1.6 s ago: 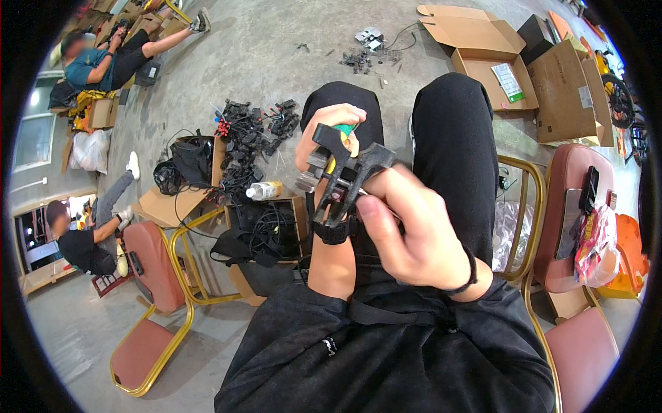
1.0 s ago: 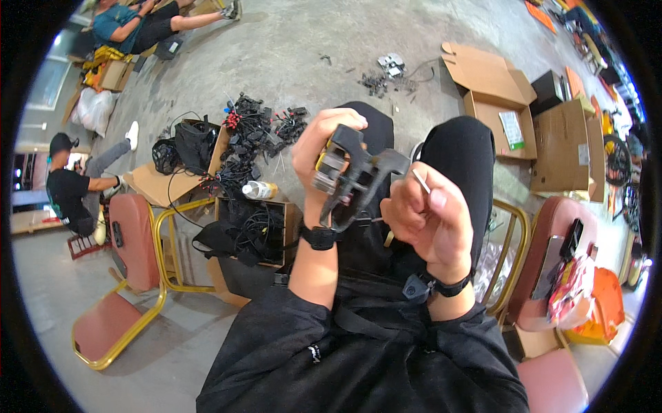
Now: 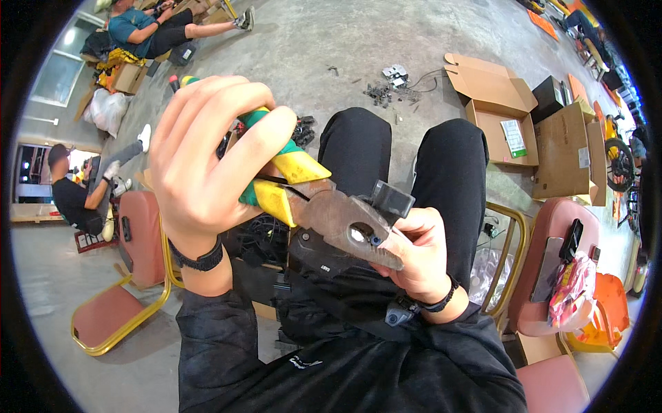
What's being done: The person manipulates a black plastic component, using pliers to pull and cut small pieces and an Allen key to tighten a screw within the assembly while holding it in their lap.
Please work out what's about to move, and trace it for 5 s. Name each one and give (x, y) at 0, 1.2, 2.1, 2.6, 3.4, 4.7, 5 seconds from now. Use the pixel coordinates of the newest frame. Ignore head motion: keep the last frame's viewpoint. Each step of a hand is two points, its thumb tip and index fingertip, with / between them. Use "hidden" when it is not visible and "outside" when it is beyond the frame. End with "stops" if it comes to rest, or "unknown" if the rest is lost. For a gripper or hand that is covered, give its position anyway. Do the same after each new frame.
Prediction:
black plastic component with cable: (357, 227) (451, 147) (436, 147) (400, 146) (411, 135) (402, 138) (403, 137)
pliers with green and yellow handles: (300, 191) (290, 209) (324, 245) (304, 227) hidden hidden hidden
silver Allen key: hidden (458, 181) (440, 168) (430, 160) (429, 155) (421, 160) (422, 159)
left hand: (284, 159)/(275, 113) (300, 215)/(297, 216) (323, 225)/(329, 232) (293, 183)/(295, 186) (406, 145)/(401, 133) (393, 148)/(392, 135) (393, 146)/(393, 134)
right hand: (374, 242)/(357, 219) (458, 150)/(451, 156) (449, 150)/(449, 158) (407, 155)/(411, 156) (420, 148)/(425, 143) (410, 153)/(416, 143) unknown

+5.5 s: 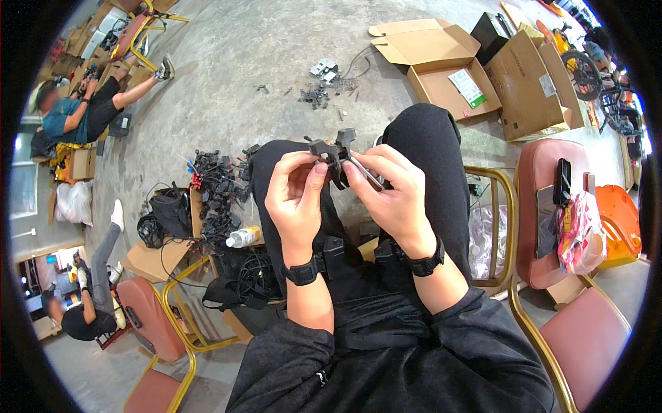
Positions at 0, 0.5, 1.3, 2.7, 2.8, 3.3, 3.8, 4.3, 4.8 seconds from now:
black plastic component with cable: (334, 156) (332, 153) (313, 176) (343, 211) (346, 211) (344, 213) stops
silver Allen key: (366, 172) (365, 174) (345, 200) (375, 177) (378, 174) (380, 178) (374, 177) (376, 172) (372, 178)
left hand: (323, 166)/(313, 158) (317, 160)/(312, 150) (295, 162)/(314, 157) (334, 173)/(329, 170) (336, 175)/(329, 172) (334, 172)/(325, 173) (329, 173)/(315, 175) (332, 176)/(321, 166) (334, 175)/(331, 156)
right hand: (348, 170)/(353, 154) (345, 171)/(351, 153) (331, 194)/(329, 183) (348, 176)/(354, 167) (349, 173)/(356, 169) (349, 172)/(350, 183) (341, 184)/(348, 184) (349, 172)/(350, 173) (343, 177)/(343, 182)

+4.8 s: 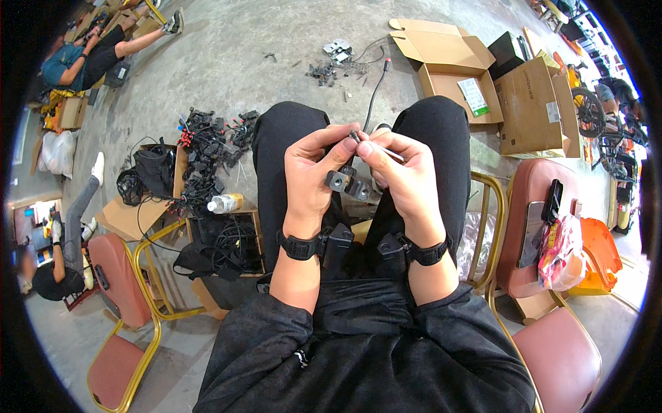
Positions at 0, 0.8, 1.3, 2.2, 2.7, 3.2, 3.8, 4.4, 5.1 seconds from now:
black plastic component with cable: (349, 183) (328, 170) (413, 144) (540, 160) (549, 162) hidden hidden hidden (476, 119)
silver Allen key: (391, 154) (356, 162) (401, 171) (467, 187) (470, 195) hidden hidden hidden hidden
small black latch with coil spring: (354, 135) (324, 128) (273, 122) hidden hidden hidden hidden hidden (354, 38)
left hand: (351, 144)/(350, 125) (317, 128)/(319, 116) (258, 125)/(268, 108) (329, 129)/(330, 125) (321, 129)/(321, 127) (334, 96)/(326, 91) (339, 79)/(336, 74) (337, 75)/(336, 73) (341, 40)/(350, 32)
right hand: (362, 148)/(360, 153) (324, 192)/(333, 155) (435, 158)/(436, 128) (537, 157)/(529, 161) (541, 181)/(537, 178) (550, 228)/(547, 224) (549, 179)/(546, 171) (551, 175)/(548, 167) (470, 125)/(479, 94)

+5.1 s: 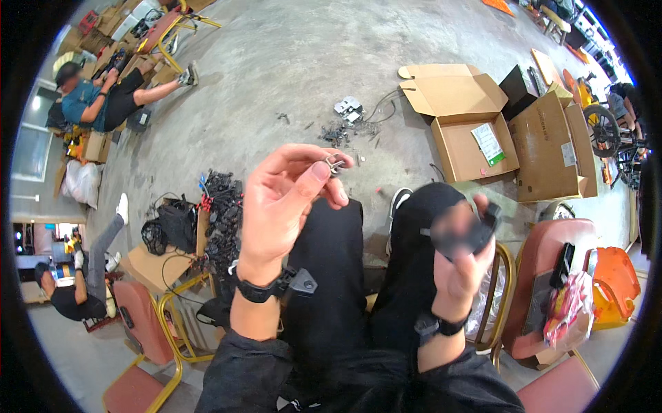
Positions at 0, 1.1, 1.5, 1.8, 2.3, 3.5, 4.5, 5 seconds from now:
black plastic component with cable: (468, 231) (377, 229) (371, 240) (371, 241) (365, 247) (376, 247) (368, 279) (376, 271)
silver Allen key: hidden (399, 212) (388, 216) (387, 220) (380, 223) (398, 230) (402, 287) (410, 273)
small black latch with coil spring: (334, 165) (334, 221) (340, 231) (344, 232) (337, 238) (332, 245) (337, 263) (341, 256)
left hand: (320, 171)/(330, 157) (332, 229)/(337, 209) (335, 238)/(330, 224) (337, 240)/(332, 224) (333, 245)/(330, 228) (327, 246)/(324, 236) (326, 253)/(328, 254) (340, 264)/(333, 250)
right hand: (456, 248)/(477, 192) (359, 223)/(361, 216) (355, 236)/(355, 225) (359, 237)/(359, 228) (349, 244)/(347, 236) (347, 254)/(351, 240) (340, 272)/(352, 259) (342, 267)/(357, 253)

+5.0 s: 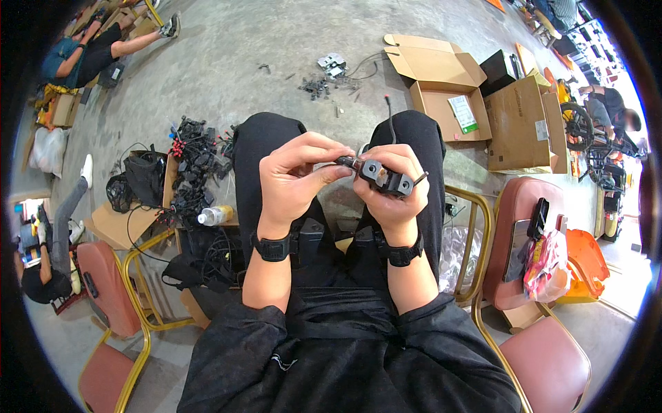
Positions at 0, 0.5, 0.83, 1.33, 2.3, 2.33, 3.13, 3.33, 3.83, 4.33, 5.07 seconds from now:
black plastic component with cable: (386, 179) (376, 160) (372, 160) (370, 161) (369, 165) (369, 163) (345, 143) (344, 142) (345, 144) (347, 151) (348, 158)
silver Allen key: (420, 180) (398, 137) (391, 137) (386, 135) (380, 139) (380, 137) (379, 144) (384, 141) (391, 143) (388, 141) (385, 149)
small black latch with coil spring: (350, 162) (351, 153) (345, 147) (347, 154) (349, 152) (349, 150) (325, 137) (329, 140) hidden hidden hidden
left hand: (346, 173)/(344, 153) (343, 157)/(344, 143) (334, 147)/(335, 138) (340, 156)/(340, 145) (340, 156)/(339, 138) (342, 156)/(340, 136) (328, 143)/(321, 128) (330, 145)/(324, 130) (329, 147)/(328, 134) (329, 141)/(335, 123) (333, 150)/(341, 136)
right hand: (347, 178)/(368, 156) (356, 156)/(359, 147) (357, 149)/(354, 145) (354, 154)/(351, 144) (360, 150)/(351, 150) (360, 149)/(351, 149) (347, 157)/(341, 132) (340, 154)/(345, 129) (341, 156)/(349, 143) (347, 150)/(356, 151) (353, 150)/(355, 156)

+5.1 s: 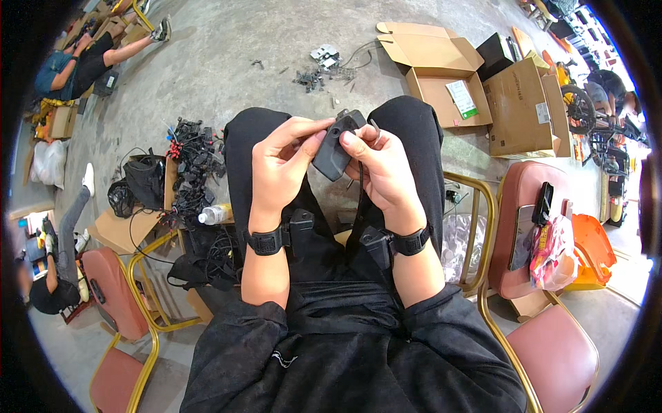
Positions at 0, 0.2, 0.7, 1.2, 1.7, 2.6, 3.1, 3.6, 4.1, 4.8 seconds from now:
black plastic component with cable: (337, 144) (352, 131) (454, 134) (500, 150) (486, 117) (483, 117) (482, 115) (431, 129) (375, 120) (363, 114)
silver Allen key: (375, 131) (385, 140) (406, 161) (471, 142) (463, 123) (461, 125) (460, 123) (438, 126) (414, 129) (394, 129)
small dark metal pin: hidden hidden hidden (321, 136) (309, 136) (310, 136) (312, 138) (341, 100) (359, 106) hidden
left hand: (321, 136)/(329, 121) (311, 121)/(319, 105) (331, 31)/(334, 33) (323, 140)/(316, 140) (310, 137)/(305, 135) (310, 138)/(308, 136) (312, 141)/(311, 138) (337, 104)/(338, 99) (347, 124)/(355, 107) (343, 133)/(345, 111)
right hand: (342, 134)/(345, 141) (358, 123)/(359, 132) (474, 134)/(446, 109) (498, 154)/(491, 150) (485, 125)/(480, 118) (483, 121)/(481, 119) (482, 118)/(478, 115) (433, 125)/(432, 118) (362, 131)/(376, 115) (348, 126)/(358, 117)

